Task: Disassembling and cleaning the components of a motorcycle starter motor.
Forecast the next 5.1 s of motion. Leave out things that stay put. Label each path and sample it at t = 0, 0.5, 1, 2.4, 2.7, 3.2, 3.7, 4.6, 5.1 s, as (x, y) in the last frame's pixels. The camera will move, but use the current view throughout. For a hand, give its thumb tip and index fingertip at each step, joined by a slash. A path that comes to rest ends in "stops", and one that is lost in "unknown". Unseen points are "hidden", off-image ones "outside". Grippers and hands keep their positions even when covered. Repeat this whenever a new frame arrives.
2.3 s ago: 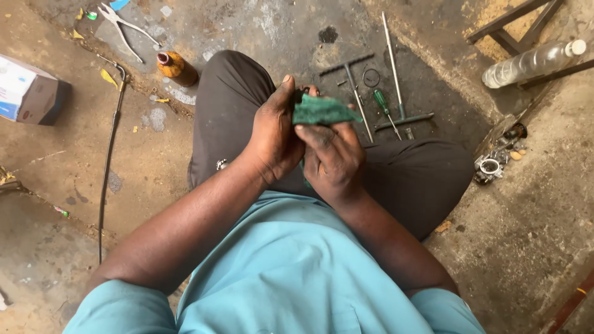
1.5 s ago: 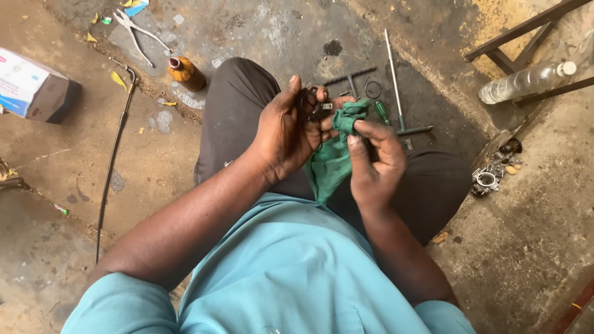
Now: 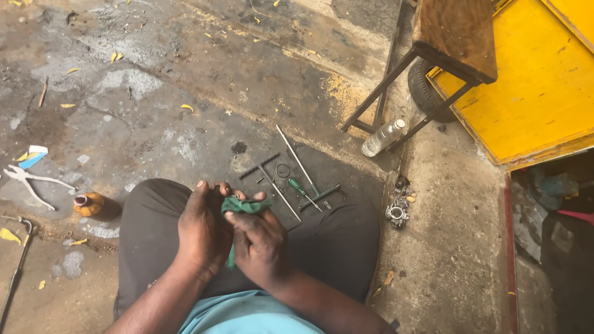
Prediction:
green cloth rag: (239, 208) (252, 214) (258, 217) (264, 236) (254, 232) (261, 258) (258, 253) (273, 274) (261, 235)
black ring-shaped brush holder: (217, 197) (219, 200) (238, 230) (239, 230) (234, 230) (237, 235) (223, 216) (262, 228) (261, 225)
small metal terminal strip with brush: hidden (244, 197) hidden (265, 232) (260, 230) (261, 236) (247, 209) hidden hidden
left hand: (200, 182)/(227, 195) (210, 179)/(235, 191) (226, 192)/(264, 210) (239, 202)/(261, 216) (235, 201)/(263, 198) (238, 205)/(271, 197) (215, 193)/(251, 179) (286, 250)/(258, 211) (290, 239)/(261, 208)
right hand: (236, 220)/(227, 212) (255, 214)/(248, 210) (256, 214)/(253, 203) (261, 219)/(261, 213) (253, 223)/(250, 216) (254, 228)/(251, 220) (260, 224)/(261, 210) (274, 222)/(271, 212) (271, 233)/(273, 217)

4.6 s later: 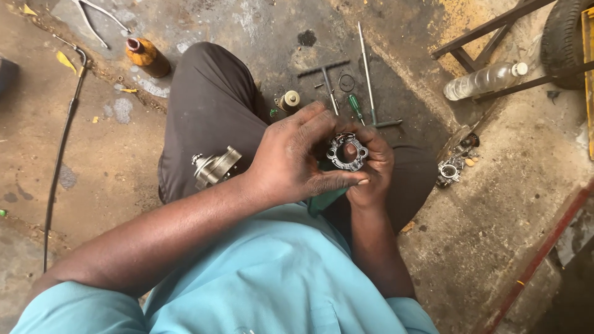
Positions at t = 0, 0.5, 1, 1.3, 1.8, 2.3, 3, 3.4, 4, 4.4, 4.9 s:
green cloth rag: (325, 199) (331, 156) (327, 163) (326, 180) (326, 207) (330, 179) (324, 172) (326, 141) (345, 130) (274, 86) (277, 140)
black ring-shaped brush holder: (347, 152) (349, 149) (349, 154) (351, 156) (352, 160) (343, 141) (343, 131) (346, 104) (358, 103) (366, 102) (366, 102)
small metal terminal strip with brush: hidden hidden hidden hidden hidden (337, 133) (302, 133) (273, 103) (276, 103) hidden hidden
left hand: (359, 186)/(344, 129) (368, 176)/(346, 127) (365, 183)/(347, 132) (364, 185)/(349, 132) (358, 195)/(356, 133) (331, 136)/(332, 124) (309, 119)/(299, 116) (266, 103)/(258, 107) (269, 105)/(265, 106) (271, 107)/(275, 107) (278, 122)/(282, 98)
right hand: (350, 148)/(346, 133) (348, 160)/(348, 141) (347, 161)/(352, 146) (367, 166)/(353, 152) (358, 158)/(358, 149) (348, 143)/(354, 136) (322, 148)/(339, 118) (334, 105)/(345, 103) (364, 98)/(363, 94) (280, 120)/(278, 103) (286, 118)/(286, 110)

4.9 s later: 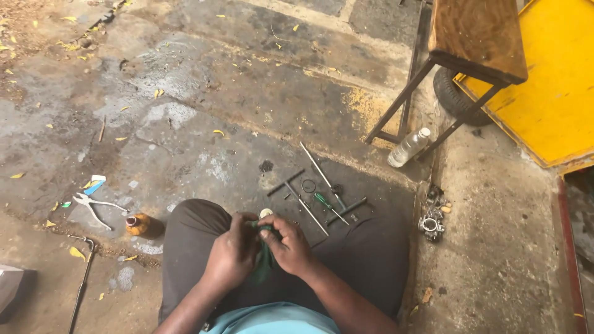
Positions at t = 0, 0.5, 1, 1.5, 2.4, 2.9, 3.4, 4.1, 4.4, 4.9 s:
green cloth rag: (262, 250) (271, 249) (282, 242) (281, 237) (282, 218) (283, 242) (295, 240) (282, 244) (310, 240) (282, 247)
small metal terminal strip with brush: hidden hidden hidden hidden (270, 221) (279, 237) (262, 239) hidden hidden hidden
left hand: (256, 237)/(252, 218) (256, 240)/(253, 216) (251, 243)/(249, 209) (265, 236)/(251, 193) (262, 222)/(250, 198) (271, 241)/(266, 236) (263, 243)/(260, 252) (263, 257)/(265, 250) (253, 253)/(260, 239) (264, 262)/(260, 211)
right hand: (261, 231)/(260, 225) (267, 241)/(262, 221) (279, 231)/(274, 211) (276, 234)/(274, 220) (298, 223)/(295, 205) (287, 230)/(286, 221) (302, 207)/(304, 202) (275, 233)/(276, 232) (314, 210)/(312, 208) (271, 244)/(274, 230)

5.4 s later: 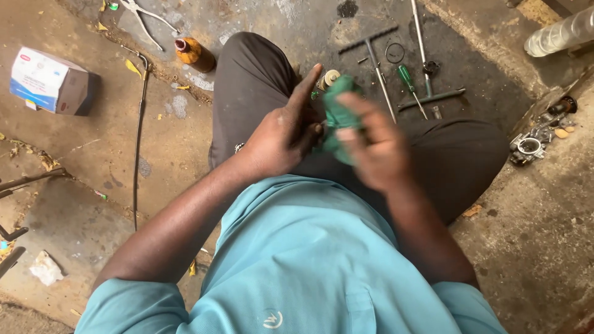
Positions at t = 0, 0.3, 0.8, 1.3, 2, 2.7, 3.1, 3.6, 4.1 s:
green cloth rag: (340, 116) (336, 139) (335, 112) (338, 124) (354, 128) (335, 117) (333, 116) (292, 98) (321, 108)
small metal terminal strip with brush: hidden hidden (313, 113) (313, 117) (314, 122) (377, 106) (364, 113) (347, 122) (324, 127)
left hand: (311, 131)/(313, 64) (311, 139)/(324, 75) (297, 119)/(291, 59) (299, 130)/(301, 69) (300, 127)/(303, 63) (311, 124)/(310, 118) (332, 116)/(325, 106) (269, 73)/(274, 77) (317, 111)/(307, 113)
right hand: (349, 129)/(349, 99) (324, 126)/(323, 117) (350, 115)/(348, 93) (335, 108)/(339, 84) (343, 113)/(345, 100) (384, 92)/(382, 97) (335, 121)/(334, 121) (348, 136)/(352, 144) (324, 133)/(331, 133)

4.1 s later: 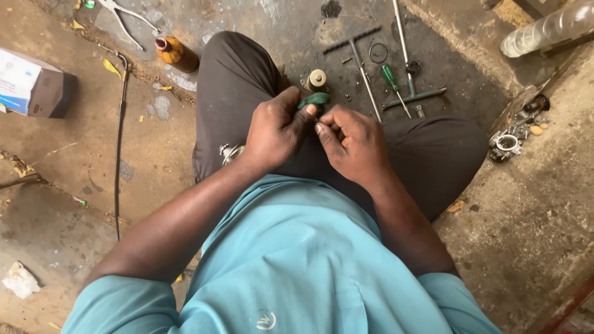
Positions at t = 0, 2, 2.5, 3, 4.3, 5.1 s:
green cloth rag: (314, 101) (247, 132) hidden hidden (251, 80) (270, 103)
black ring-shaped brush holder: (412, 67) hidden hidden hidden (304, 94) (303, 95)
small metal terminal strip with brush: (317, 120) hidden hidden hidden (343, 95) (342, 94)
metal starter motor end housing: (231, 153) (231, 153) (231, 153) (231, 153) (220, 113) (271, 142)
left hand: (311, 104)/(300, 106) (196, 128)/(200, 125) unknown
right hand: (317, 126)/(324, 126) (407, 64)/(414, 64) (418, 72)/(415, 73) (395, 49)/(404, 51) (326, 98)/(317, 95) (326, 96)/(318, 89)

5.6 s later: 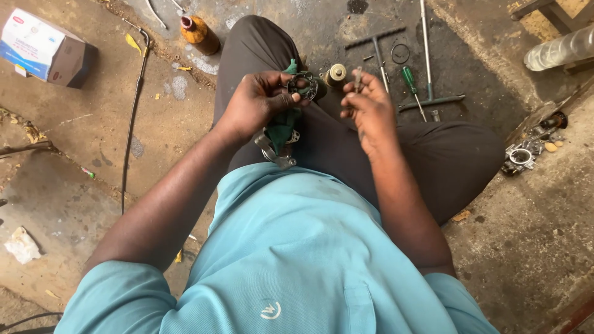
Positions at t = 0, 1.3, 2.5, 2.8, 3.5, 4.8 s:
green cloth rag: (284, 116) (286, 115) (289, 94) (295, 75) (290, 95) (277, 91)
black ring-shaped brush holder: (302, 88) (298, 70) (319, 93) (317, 102) (316, 89) (330, 92)
small metal terminal strip with brush: (358, 80) (339, 90) (328, 101) (326, 101) (319, 96) (348, 102)
left hand: (296, 96)/(304, 86) (281, 76)/(287, 74) (320, 114)/(322, 76) (321, 124)/(325, 87) (312, 98)/(319, 89) (310, 82)/(331, 94)
right hand: (347, 92)/(349, 77) (345, 96)/(340, 86) (335, 104)/(340, 109) (332, 106)/(338, 110) (324, 100)/(328, 97) (329, 108)/(329, 100)

